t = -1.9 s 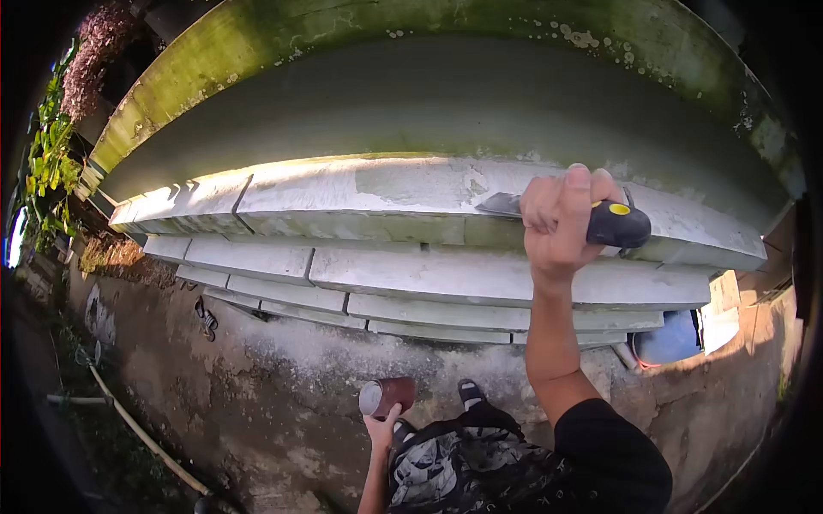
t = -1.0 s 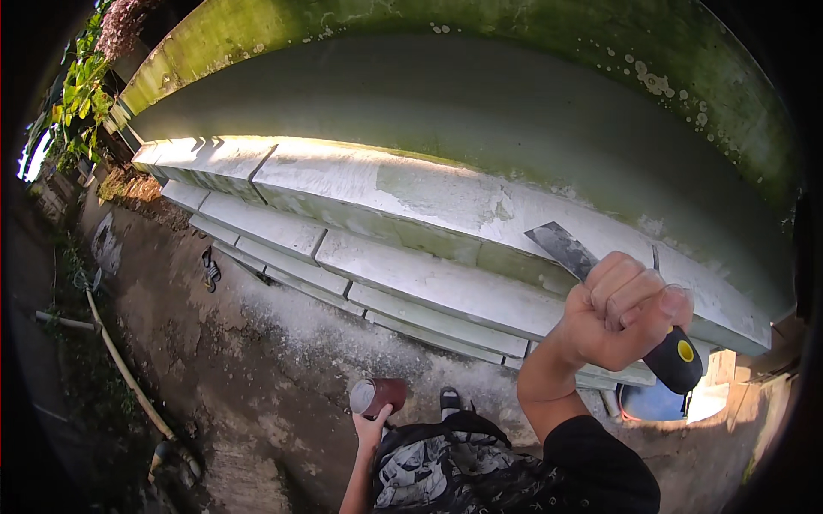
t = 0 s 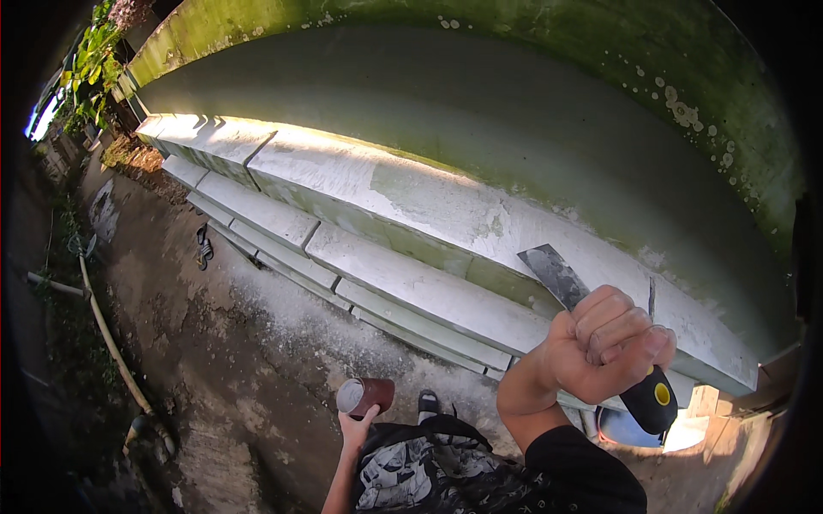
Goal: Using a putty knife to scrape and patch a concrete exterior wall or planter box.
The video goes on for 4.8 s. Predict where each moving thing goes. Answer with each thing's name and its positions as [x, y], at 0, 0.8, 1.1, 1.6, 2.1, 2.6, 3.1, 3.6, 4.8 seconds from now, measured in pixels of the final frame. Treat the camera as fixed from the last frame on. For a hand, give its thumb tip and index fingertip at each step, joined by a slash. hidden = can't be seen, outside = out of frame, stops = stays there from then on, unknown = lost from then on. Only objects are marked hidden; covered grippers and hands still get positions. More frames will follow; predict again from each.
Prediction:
putty knife with black and yellow handle: [602, 337] [572, 300] [554, 290] [549, 284] [544, 300] [530, 277] [532, 288] [532, 282] [543, 316]
dark red putty cup: [365, 396] [362, 389] [361, 390] [352, 387] [346, 384] [338, 379] [333, 379] [335, 380] hidden
left hand: [374, 406]/[353, 394] [372, 401]/[351, 389] [372, 402]/[349, 390] [362, 397]/[341, 387] [354, 395]/[336, 383] [345, 392]/[327, 377] stops
right hand: [649, 329]/[616, 354] [564, 268]/[565, 297] [557, 261]/[549, 294] [585, 261]/[558, 296] [565, 261]/[543, 302] [550, 234]/[530, 285] [549, 248]/[527, 287] [559, 242]/[528, 286] [570, 275]/[543, 319]

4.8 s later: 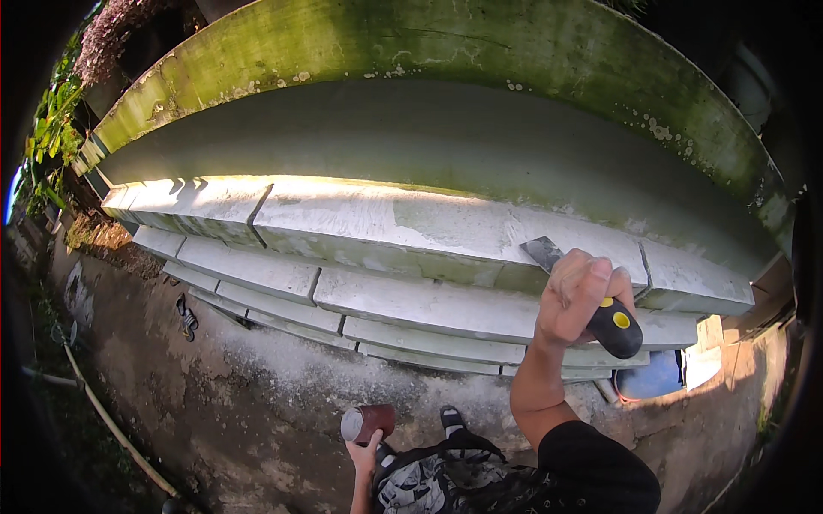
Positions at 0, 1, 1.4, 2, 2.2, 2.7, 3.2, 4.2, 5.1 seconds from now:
putty knife with black and yellow handle: [583, 294] [578, 277] [572, 261] [583, 290] [587, 266] [589, 261] [576, 272] [572, 245] [587, 278]
right hand: [596, 258]/[581, 297] [584, 232]/[570, 278] [575, 216]/[562, 260] [594, 236]/[575, 282] [595, 215]/[580, 264] [591, 218]/[584, 265] [572, 225]/[563, 270] [579, 208]/[572, 249] [603, 238]/[585, 281]

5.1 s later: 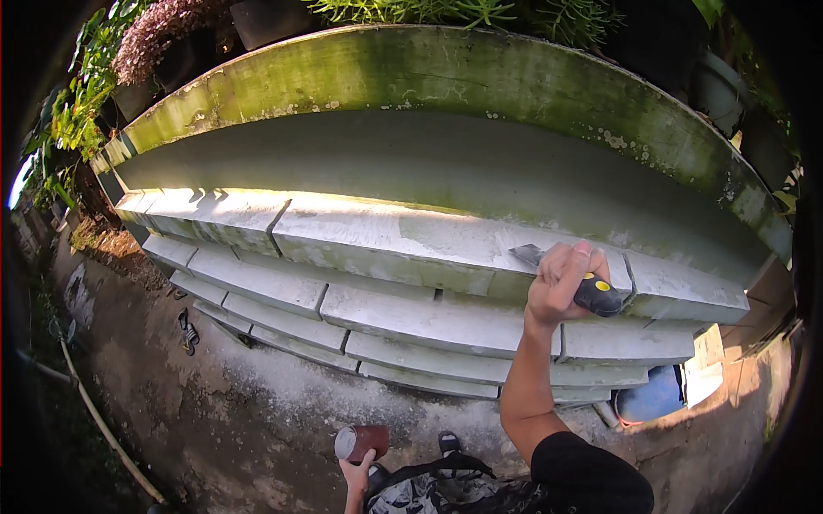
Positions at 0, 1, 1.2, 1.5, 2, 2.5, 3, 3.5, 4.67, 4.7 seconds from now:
putty knife with black and yellow handle: [566, 278] [541, 258] [552, 311] [542, 278] [538, 295] [526, 287] [543, 313] [559, 362] [338, 287] [329, 280]
dark red putty cup: [361, 442] [344, 439] [337, 439] [338, 432] [350, 400] [361, 345] [388, 322] [388, 323] [385, 315] [384, 312]
left hand: [370, 452]/[347, 442] [353, 451]/[333, 435] [346, 448]/[327, 432] [343, 443]/[329, 424] [356, 416]/[344, 390] [361, 367]/[360, 324] [382, 343]/[391, 311] [380, 339]/[388, 313] [384, 337]/[398, 310] [386, 337]/[400, 311]
right hand: [579, 241]/[565, 281] [556, 240]/[544, 273] [565, 281]/[552, 316] [541, 237]/[534, 275] [559, 273]/[543, 306] [529, 261]/[525, 291] [541, 267]/[530, 310] [594, 356]/[567, 379] [336, 315]/[335, 288] [314, 302]/[314, 274]

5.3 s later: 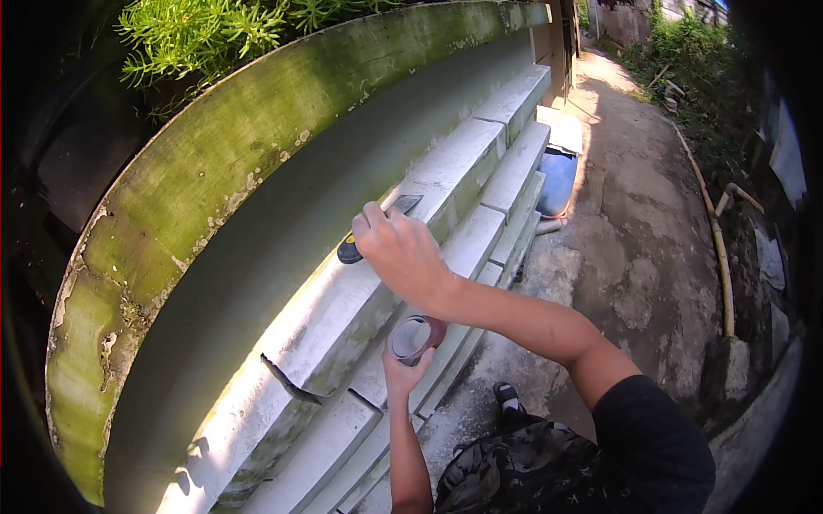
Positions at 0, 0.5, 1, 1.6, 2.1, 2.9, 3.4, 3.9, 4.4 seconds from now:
putty knife with black and yellow handle: [378, 229] [380, 252] [468, 139] [356, 298] [435, 150] [456, 134] [408, 181] [462, 144] [516, 149]
dark red putty cup: [415, 338] [413, 341] [419, 335] [409, 354] [417, 337] stops
right hand: [377, 239]/[375, 232] [378, 266]/[379, 260] [461, 151]/[468, 142] [360, 315]/[349, 301] [431, 161]/[434, 152] [455, 109]/[463, 124] [405, 153]/[417, 169] [504, 120]/[482, 132] [528, 98]/[519, 115]

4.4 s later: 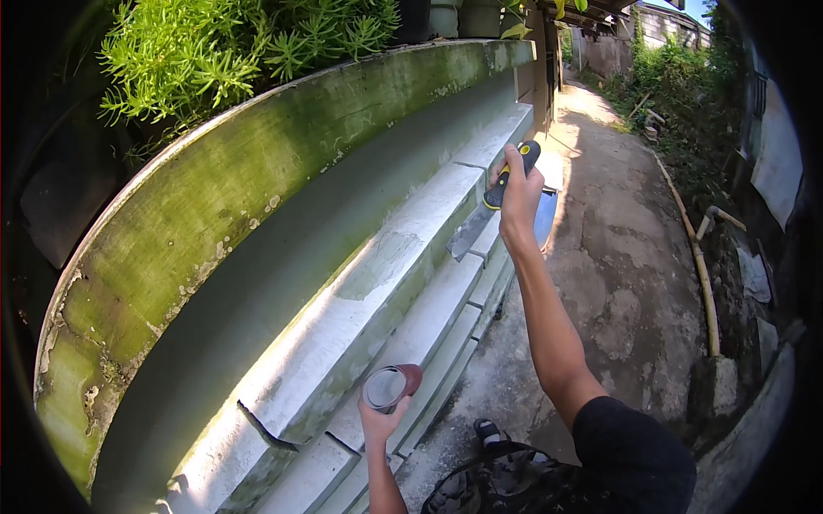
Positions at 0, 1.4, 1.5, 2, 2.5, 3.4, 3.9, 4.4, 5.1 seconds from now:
putty knife with black and yellow handle: [495, 199] [475, 188] [464, 194] [464, 190] [469, 189] [464, 188] [460, 184] [465, 185] [493, 203]
right hand: [509, 147]/[500, 164] [483, 144]/[496, 141] [479, 149]/[490, 147] [475, 146]/[488, 143] [475, 151]/[490, 149] [484, 149]/[490, 149] [480, 141]/[478, 135] [481, 144]/[487, 135] [484, 174]/[501, 201]

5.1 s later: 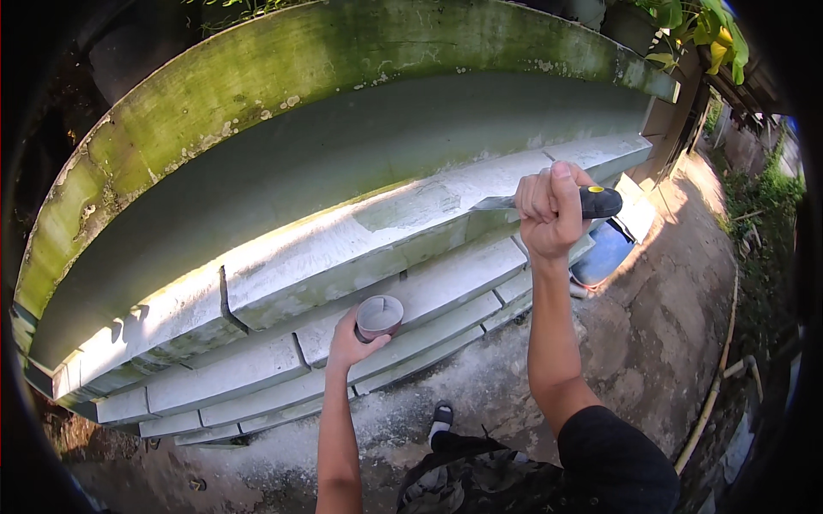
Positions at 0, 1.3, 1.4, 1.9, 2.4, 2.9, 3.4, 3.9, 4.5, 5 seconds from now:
putty knife with black and yellow handle: [547, 203] [515, 205] [510, 206] [504, 220] [503, 218] [500, 223] [497, 217] [496, 207] [504, 213] [498, 210]
right hand: [552, 167]/[558, 207] [531, 173]/[530, 211] [526, 173]/[524, 214] [518, 171]/[508, 223] [512, 170]/[503, 222] [508, 179]/[501, 227] [506, 179]/[500, 220] [492, 169]/[495, 210] [497, 178]/[499, 221] [495, 178]/[496, 218]

